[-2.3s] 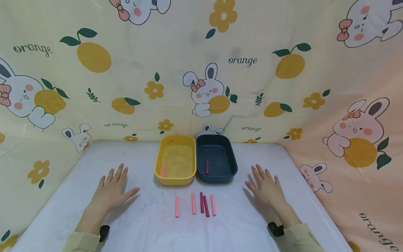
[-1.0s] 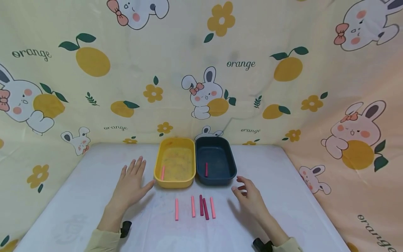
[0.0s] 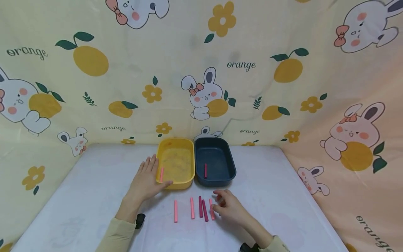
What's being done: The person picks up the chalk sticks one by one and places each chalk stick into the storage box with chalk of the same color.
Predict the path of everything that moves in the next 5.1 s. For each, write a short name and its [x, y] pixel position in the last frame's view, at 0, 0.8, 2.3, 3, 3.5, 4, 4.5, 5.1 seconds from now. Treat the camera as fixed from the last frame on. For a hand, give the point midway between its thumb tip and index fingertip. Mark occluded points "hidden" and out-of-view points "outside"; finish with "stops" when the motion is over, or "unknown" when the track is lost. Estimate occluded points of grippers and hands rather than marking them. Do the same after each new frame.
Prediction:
light pink chalk stick: [212, 209] [212, 209] [214, 207] [209, 198] [202, 190] [192, 185] [184, 175] [176, 169]
right hand: [216, 200] [212, 205] [215, 202] [212, 193] [204, 185] [196, 179] [189, 169] [180, 163]

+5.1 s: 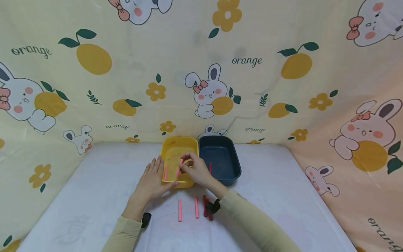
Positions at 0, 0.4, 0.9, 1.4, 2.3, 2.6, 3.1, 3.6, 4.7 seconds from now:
light pink chalk stick: [179, 168] [174, 169] [171, 171] stops
right hand: [184, 162] [178, 161] [175, 165] [173, 165] [174, 167] [175, 166] [174, 161] [177, 157] [202, 170]

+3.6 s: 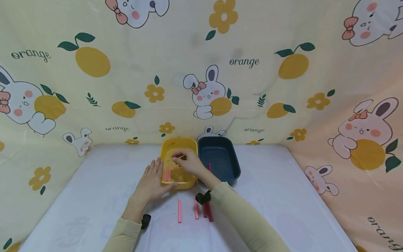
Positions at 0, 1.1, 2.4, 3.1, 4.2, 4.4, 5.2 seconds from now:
right hand: [176, 158] [201, 171] [209, 204] [209, 205] [210, 205] [210, 204] [212, 201]

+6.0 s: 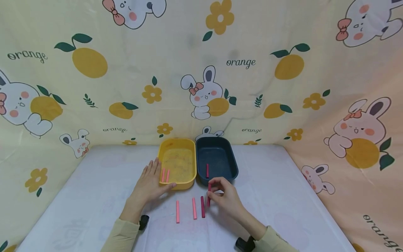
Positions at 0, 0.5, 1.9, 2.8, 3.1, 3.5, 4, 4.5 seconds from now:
dark red chalk stick: [209, 195] [211, 186] [213, 167] [211, 168] stops
right hand: [212, 188] [215, 178] [218, 160] [214, 161] [215, 163] stops

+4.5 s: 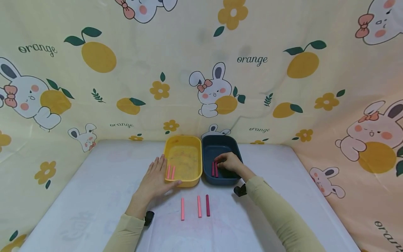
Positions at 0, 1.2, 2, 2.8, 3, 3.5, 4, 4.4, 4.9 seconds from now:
right hand: [220, 163] [219, 160] [216, 176] [209, 200] [208, 204] stops

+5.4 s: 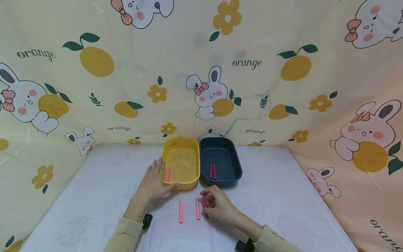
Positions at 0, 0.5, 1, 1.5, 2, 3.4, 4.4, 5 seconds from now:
dark red chalk stick: [205, 206] [206, 205] [208, 197] [209, 190] [213, 183] [218, 169] stops
right hand: [205, 202] [206, 198] [209, 191] [211, 183] [214, 175] [220, 161] [219, 165] [220, 166]

